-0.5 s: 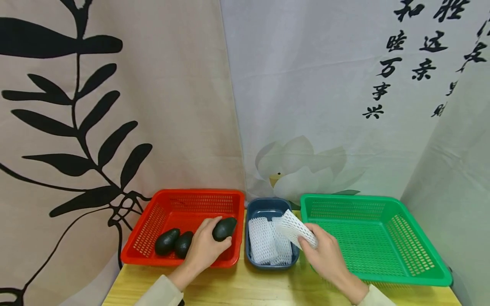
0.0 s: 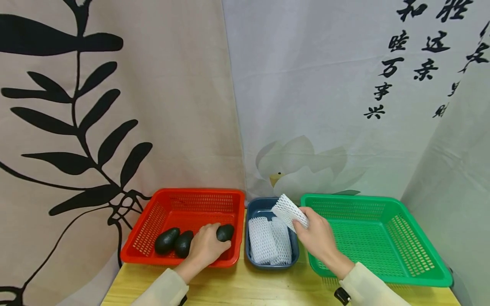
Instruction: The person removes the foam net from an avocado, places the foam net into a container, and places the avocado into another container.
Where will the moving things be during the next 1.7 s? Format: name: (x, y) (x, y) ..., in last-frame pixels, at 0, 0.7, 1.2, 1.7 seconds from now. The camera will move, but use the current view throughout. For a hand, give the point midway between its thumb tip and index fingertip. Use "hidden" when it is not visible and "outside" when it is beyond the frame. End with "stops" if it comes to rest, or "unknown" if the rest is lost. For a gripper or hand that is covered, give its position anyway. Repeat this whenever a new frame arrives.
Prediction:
white foam net sleeve: (289, 213) (282, 206) (274, 210) (274, 217)
left hand: (221, 232) (222, 238) (222, 242) (223, 245)
right hand: (290, 215) (283, 208) (278, 217) (274, 225)

